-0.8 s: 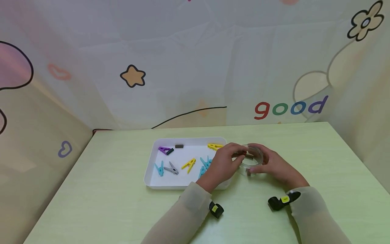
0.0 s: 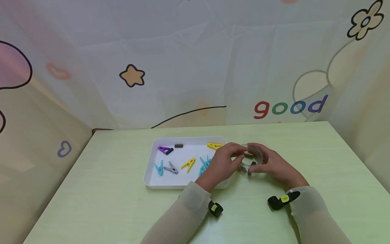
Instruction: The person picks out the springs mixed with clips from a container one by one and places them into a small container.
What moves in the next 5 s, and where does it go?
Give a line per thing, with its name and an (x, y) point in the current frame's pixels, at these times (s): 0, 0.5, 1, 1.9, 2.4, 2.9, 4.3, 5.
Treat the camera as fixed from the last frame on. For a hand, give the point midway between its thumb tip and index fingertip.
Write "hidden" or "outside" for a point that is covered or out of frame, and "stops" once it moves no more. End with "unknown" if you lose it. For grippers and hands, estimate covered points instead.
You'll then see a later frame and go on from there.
left hand: (245, 151) (243, 150) (238, 146) (228, 139) (224, 139) (219, 137) (204, 133) (195, 131)

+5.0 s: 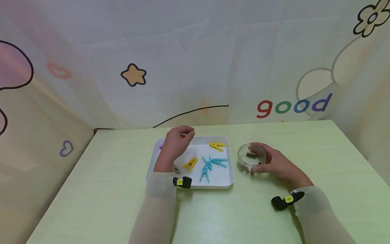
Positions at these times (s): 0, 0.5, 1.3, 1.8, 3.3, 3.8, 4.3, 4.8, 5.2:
left hand: (197, 130) (192, 130) (185, 133) (184, 137) (177, 145) (180, 144) (182, 144) (181, 142) (183, 141)

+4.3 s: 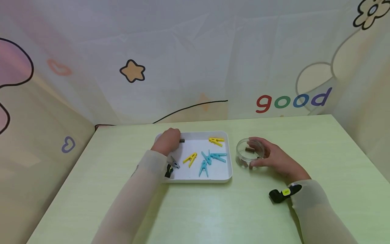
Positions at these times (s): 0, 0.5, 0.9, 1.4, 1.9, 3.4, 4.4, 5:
small dark metal spring: hidden hidden hidden hidden hidden (190, 131) (199, 128) (206, 130)
left hand: (181, 140) (180, 138) (182, 137) (185, 138) (186, 133) (195, 132) (205, 128) (211, 129)

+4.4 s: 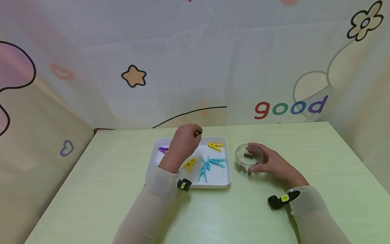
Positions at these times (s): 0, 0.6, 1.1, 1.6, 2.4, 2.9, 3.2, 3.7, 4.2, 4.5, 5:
small dark metal spring: (199, 132) (205, 134) (211, 137) (215, 140) (223, 140) (227, 143) (229, 143) (232, 146) (236, 149) (237, 148) (239, 149)
left hand: (204, 133) (210, 134) (215, 136) (219, 138) (227, 140) (231, 143) (233, 144) (236, 147) (239, 148) stops

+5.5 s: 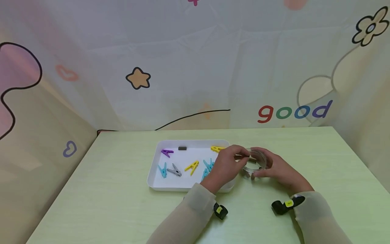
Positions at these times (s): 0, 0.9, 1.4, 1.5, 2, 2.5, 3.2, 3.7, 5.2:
small dark metal spring: (245, 157) (256, 170) stops
left hand: (247, 154) (248, 155) (246, 154) (246, 154) (241, 149) (237, 146) (231, 141) (226, 138) (213, 131)

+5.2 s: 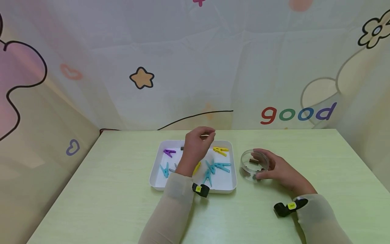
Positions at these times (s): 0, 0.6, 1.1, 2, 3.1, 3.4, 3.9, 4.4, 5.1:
left hand: (216, 132) (208, 130) (204, 131) (195, 135) (191, 141) (190, 142) (191, 143) (192, 146) (190, 152)

